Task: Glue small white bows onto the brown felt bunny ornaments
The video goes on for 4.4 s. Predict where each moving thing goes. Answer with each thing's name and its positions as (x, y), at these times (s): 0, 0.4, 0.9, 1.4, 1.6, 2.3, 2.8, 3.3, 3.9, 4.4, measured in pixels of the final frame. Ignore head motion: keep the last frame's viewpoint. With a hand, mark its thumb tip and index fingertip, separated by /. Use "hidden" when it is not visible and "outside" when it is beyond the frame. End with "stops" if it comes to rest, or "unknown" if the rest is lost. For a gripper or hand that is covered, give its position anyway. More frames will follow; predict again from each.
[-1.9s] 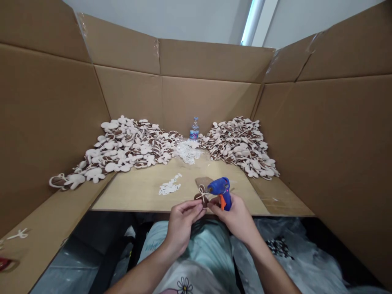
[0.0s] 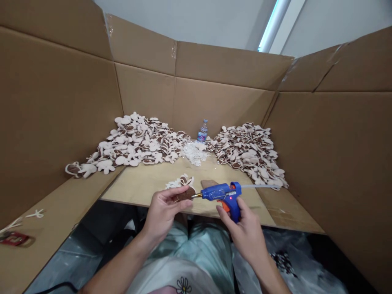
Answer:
blue hot glue gun: (225, 194) (224, 194) (225, 194) (226, 193) (227, 193) (239, 188) (237, 192) (235, 196) stops
brown felt bunny ornament: (187, 193) (188, 193) (188, 193) (188, 192) (187, 192) (181, 181) (168, 175) (168, 177) (168, 179) (171, 180)
left hand: (192, 201)/(187, 187) (192, 203)/(188, 187) (192, 203)/(188, 187) (192, 202)/(187, 187) (192, 202)/(187, 187) (185, 189)/(182, 176) (170, 179)/(170, 172) (169, 181)/(171, 175) (169, 183)/(172, 176) (170, 185)/(174, 178)
right hand: (219, 206)/(224, 209) (220, 206)/(224, 210) (221, 206)/(225, 209) (223, 205)/(226, 210) (224, 205)/(227, 209) (238, 194)/(240, 197) (237, 193)/(240, 196) (184, 190)/(183, 192) (185, 189)/(182, 189) (186, 184)/(186, 185)

